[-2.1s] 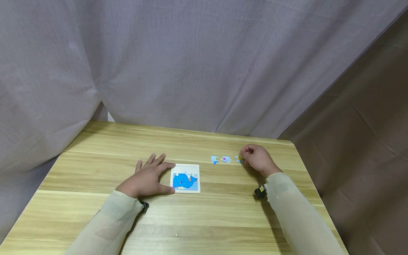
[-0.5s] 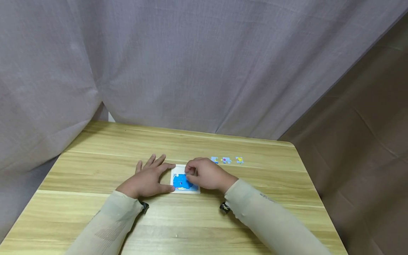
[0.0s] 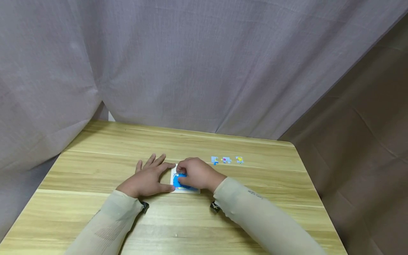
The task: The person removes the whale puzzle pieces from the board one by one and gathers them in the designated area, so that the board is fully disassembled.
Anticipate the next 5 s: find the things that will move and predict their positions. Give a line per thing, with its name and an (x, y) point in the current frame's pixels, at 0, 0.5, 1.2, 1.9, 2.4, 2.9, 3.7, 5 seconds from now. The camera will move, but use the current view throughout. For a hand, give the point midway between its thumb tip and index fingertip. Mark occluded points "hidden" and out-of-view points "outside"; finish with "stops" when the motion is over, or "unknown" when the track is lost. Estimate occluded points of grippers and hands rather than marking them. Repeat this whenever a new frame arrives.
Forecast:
blue whale head puzzle piece: (177, 177) (177, 177) (178, 177) (179, 177) (179, 178) (178, 179) (180, 175) (210, 171)
right hand: (186, 176) (183, 176) (184, 177) (184, 177) (184, 177) (185, 176) (186, 171) (220, 168)

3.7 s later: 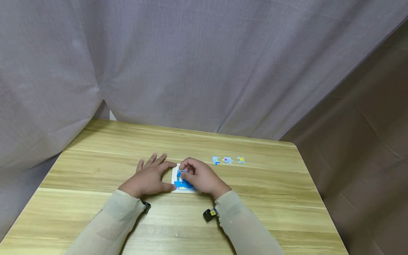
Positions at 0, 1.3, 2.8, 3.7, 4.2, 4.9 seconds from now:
blue whale head puzzle piece: (181, 175) (212, 171) (216, 173) (216, 173) hidden hidden
right hand: (188, 171) (222, 168) (225, 170) (222, 168) (211, 168) (192, 175)

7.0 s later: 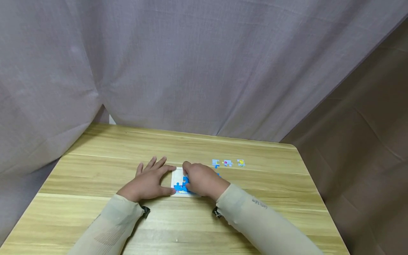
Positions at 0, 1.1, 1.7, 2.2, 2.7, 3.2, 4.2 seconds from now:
blue whale back puzzle piece: (186, 180) (187, 181) (198, 180) (208, 176) (223, 173) (230, 176) (230, 177)
right hand: (193, 179) (193, 177) (205, 176) (216, 173) (230, 169) (237, 171) (237, 173)

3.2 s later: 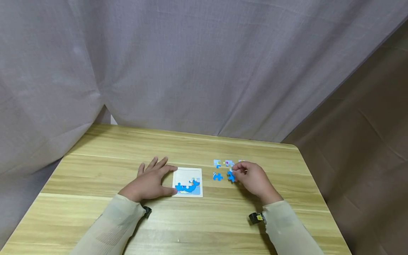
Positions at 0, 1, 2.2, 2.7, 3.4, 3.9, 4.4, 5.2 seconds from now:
right hand: (239, 171) (239, 173) (236, 169) (224, 170) (202, 177) stops

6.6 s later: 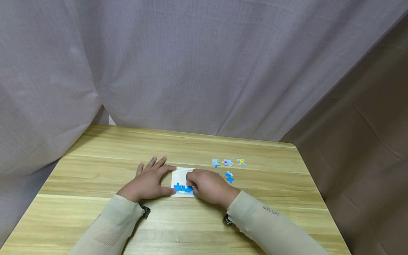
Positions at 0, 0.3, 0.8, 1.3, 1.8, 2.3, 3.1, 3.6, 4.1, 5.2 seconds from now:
blue whale tail puzzle piece: (193, 183) (194, 183) (207, 174) (227, 169) (239, 173) (242, 176) (244, 177) (244, 177) hidden (244, 177)
right hand: (201, 185) (201, 182) (212, 173) (234, 166) (246, 168) (251, 173) (253, 176) (253, 175) (241, 172) (193, 186)

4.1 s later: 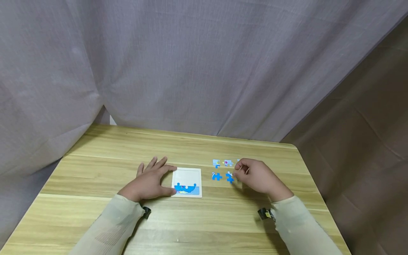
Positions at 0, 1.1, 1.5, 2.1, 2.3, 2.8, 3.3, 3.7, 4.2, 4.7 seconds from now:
blue whale mouth corner puzzle piece: (178, 188) (178, 188) (178, 188) (178, 188) (179, 188) (179, 188) (180, 187) (181, 188) (189, 189) (204, 187)
right hand: (241, 172) (193, 187) (185, 185) (184, 188) (185, 187) (186, 186) (189, 186) (188, 184) (197, 184) (212, 185)

